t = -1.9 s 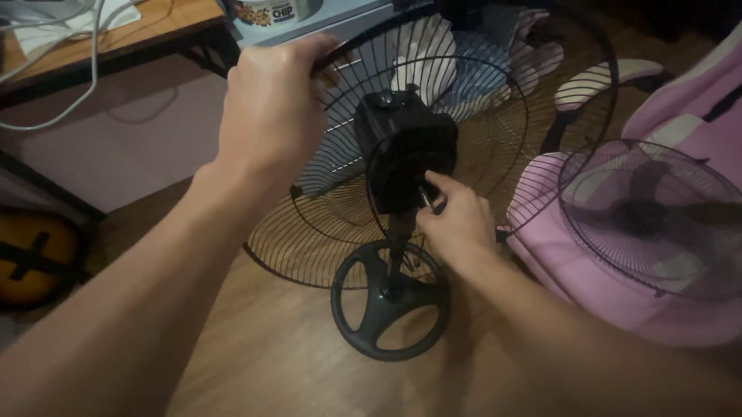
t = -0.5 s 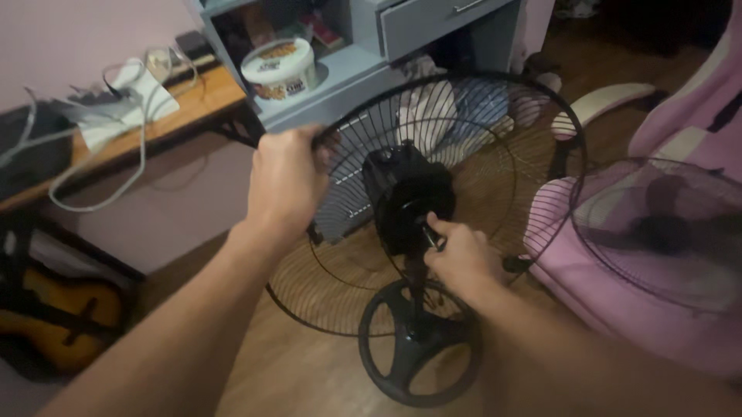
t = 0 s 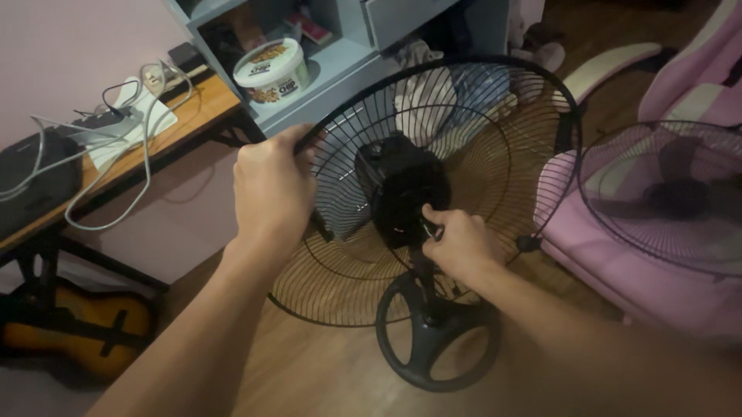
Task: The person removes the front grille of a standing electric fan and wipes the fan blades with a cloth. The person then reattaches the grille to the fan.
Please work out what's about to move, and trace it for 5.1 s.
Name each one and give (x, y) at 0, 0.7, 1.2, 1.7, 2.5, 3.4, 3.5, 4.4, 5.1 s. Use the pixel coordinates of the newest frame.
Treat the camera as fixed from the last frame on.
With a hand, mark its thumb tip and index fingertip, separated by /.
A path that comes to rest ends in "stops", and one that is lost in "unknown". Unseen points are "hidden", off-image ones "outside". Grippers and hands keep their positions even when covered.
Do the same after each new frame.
black wire rear fan grille: (423, 191) (427, 188) (417, 189) (417, 184) (425, 187) (425, 186) (424, 186) (426, 180) (427, 176)
black plastic locking nut: (438, 232) (435, 234) (430, 239) (462, 246) (429, 227) (427, 217) stops
left hand: (311, 149)/(311, 122) (326, 129)/(327, 111) (300, 140)/(310, 122) (306, 134)/(316, 120) (312, 135)/(319, 116) (306, 145)/(323, 128) (307, 143)/(324, 129) (318, 136)/(322, 116) (314, 134)/(327, 122)
right hand: (431, 245)/(427, 211) (429, 243)/(426, 204) (426, 251)/(425, 213) (435, 241)/(448, 237) (411, 227)/(441, 212) (401, 221)/(436, 212) (401, 220)/(436, 211) (401, 219)/(440, 205) (406, 228)/(449, 207)

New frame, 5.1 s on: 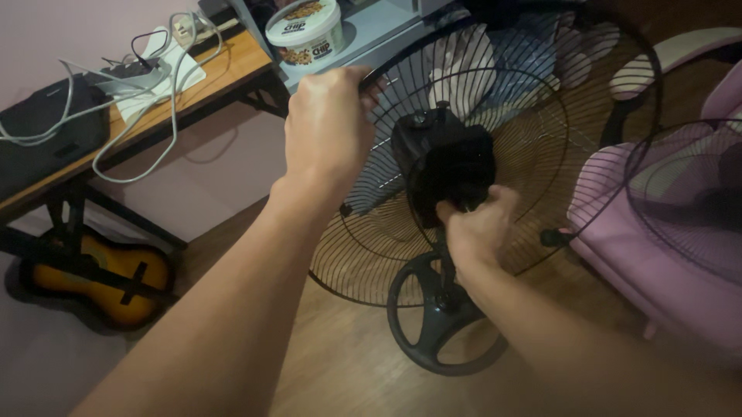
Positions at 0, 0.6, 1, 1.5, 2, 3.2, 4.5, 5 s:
black plastic locking nut: (468, 198) (474, 200) (470, 199) (470, 200) (468, 200) (475, 200) (472, 193) (484, 191)
right hand: (443, 209)/(491, 191) (464, 188)/(463, 230) (482, 182)/(465, 219) (465, 184)/(475, 202) (461, 191)/(459, 213) (461, 193)/(485, 204) (454, 217)/(465, 193) (480, 184)/(498, 175)

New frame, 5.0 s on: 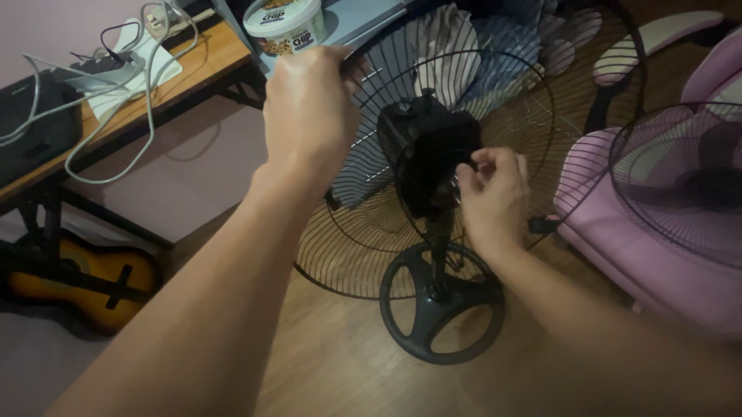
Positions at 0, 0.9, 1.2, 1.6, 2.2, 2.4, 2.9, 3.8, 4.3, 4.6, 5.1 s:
black plastic locking nut: (466, 174) (453, 183) stops
left hand: (343, 82)/(353, 64) (335, 91)/(353, 68) (334, 96)/(350, 71) (337, 89)/(353, 73) (337, 84)/(353, 61) (341, 83)/(352, 67) (343, 82)/(357, 67) (343, 90)/(359, 68) (346, 87)/(358, 57) (346, 83)/(360, 63) (346, 80)/(360, 56)
right hand: (461, 167)/(479, 156) (425, 189)/(464, 183) (438, 165)/(459, 185) (425, 190)/(464, 179) (461, 164)/(459, 212) (457, 162)/(473, 179) (431, 176)/(469, 185) (449, 164)/(461, 183) (459, 170)/(466, 182) (484, 168)/(458, 191) (464, 169)/(422, 210)

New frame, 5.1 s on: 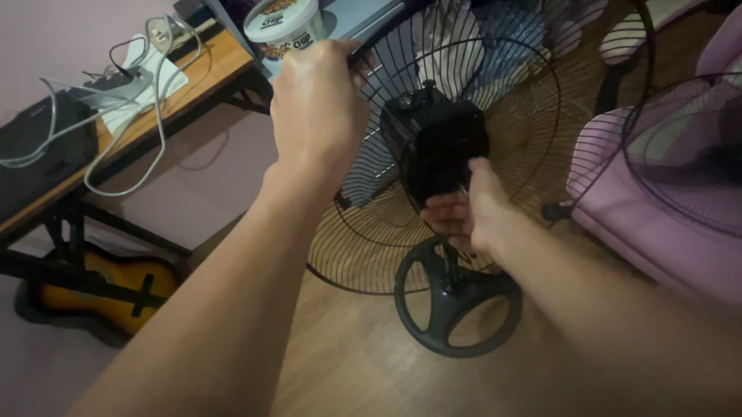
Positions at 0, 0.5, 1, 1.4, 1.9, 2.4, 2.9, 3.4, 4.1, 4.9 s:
right hand: (469, 160)/(428, 204) (464, 156)/(462, 177) (461, 158)/(450, 174) (474, 155)/(473, 176) (436, 177)/(482, 172) (484, 159)/(464, 180) (442, 172)/(474, 158) (479, 162)/(461, 179) (436, 189)/(475, 176) (422, 183)/(479, 158)

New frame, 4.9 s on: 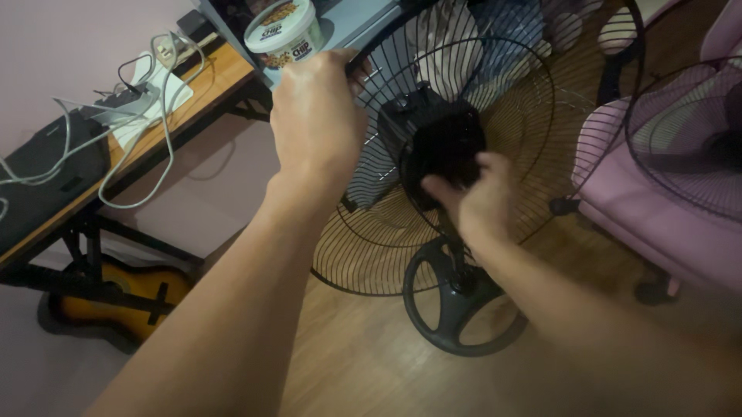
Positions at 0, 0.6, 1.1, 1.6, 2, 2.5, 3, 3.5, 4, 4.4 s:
left hand: (347, 84)/(355, 61) (350, 84)/(358, 57) (344, 86)/(351, 53) (345, 84)/(354, 55) (348, 84)/(354, 54) (347, 84)/(354, 51) (344, 90)/(355, 61) (344, 88)/(351, 58) (348, 91)/(349, 61) (332, 92)/(338, 67)
right hand: (425, 180)/(482, 152) (478, 156)/(463, 181) (439, 182)/(477, 161) (471, 152)/(458, 179) (427, 178)/(480, 148) (457, 155)/(462, 180) (440, 168)/(487, 162) (433, 171)/(474, 168) (453, 159)/(459, 200) (434, 185)/(476, 168)

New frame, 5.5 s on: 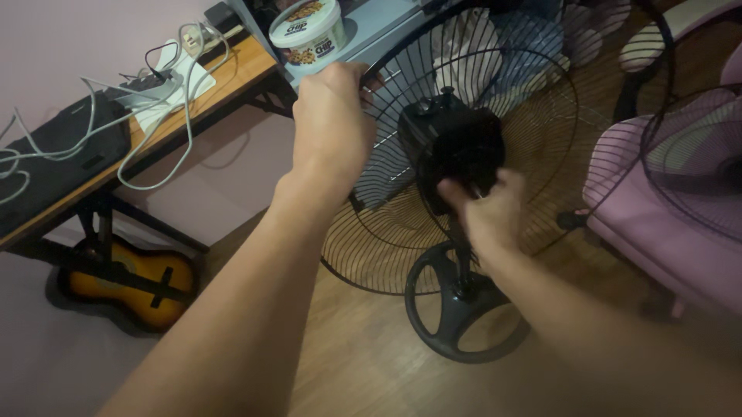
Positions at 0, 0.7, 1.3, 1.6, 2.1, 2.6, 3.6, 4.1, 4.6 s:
black wire rear fan grille: (493, 139) (492, 139) (493, 138) (492, 139) (490, 134) (491, 135) (438, 158) stops
black plastic locking nut: (477, 178) (475, 178) (477, 177) (477, 179) (477, 171) (478, 170) (449, 193) stops
left hand: (354, 117)/(370, 80) (353, 113)/(371, 88) (348, 111)/(364, 82) (351, 103)/(356, 75) (343, 105)/(349, 82) (346, 102)/(350, 77) (453, 199)/(436, 201) (472, 210)/(465, 205) (471, 207)/(471, 196)
right hand: (439, 181)/(498, 168) (448, 187)/(485, 181) (450, 182)/(489, 180) (447, 186)/(498, 177) (457, 178)/(492, 175) (460, 180)/(488, 181) (448, 180)/(472, 177) (440, 181)/(461, 193) (436, 179)/(461, 187)

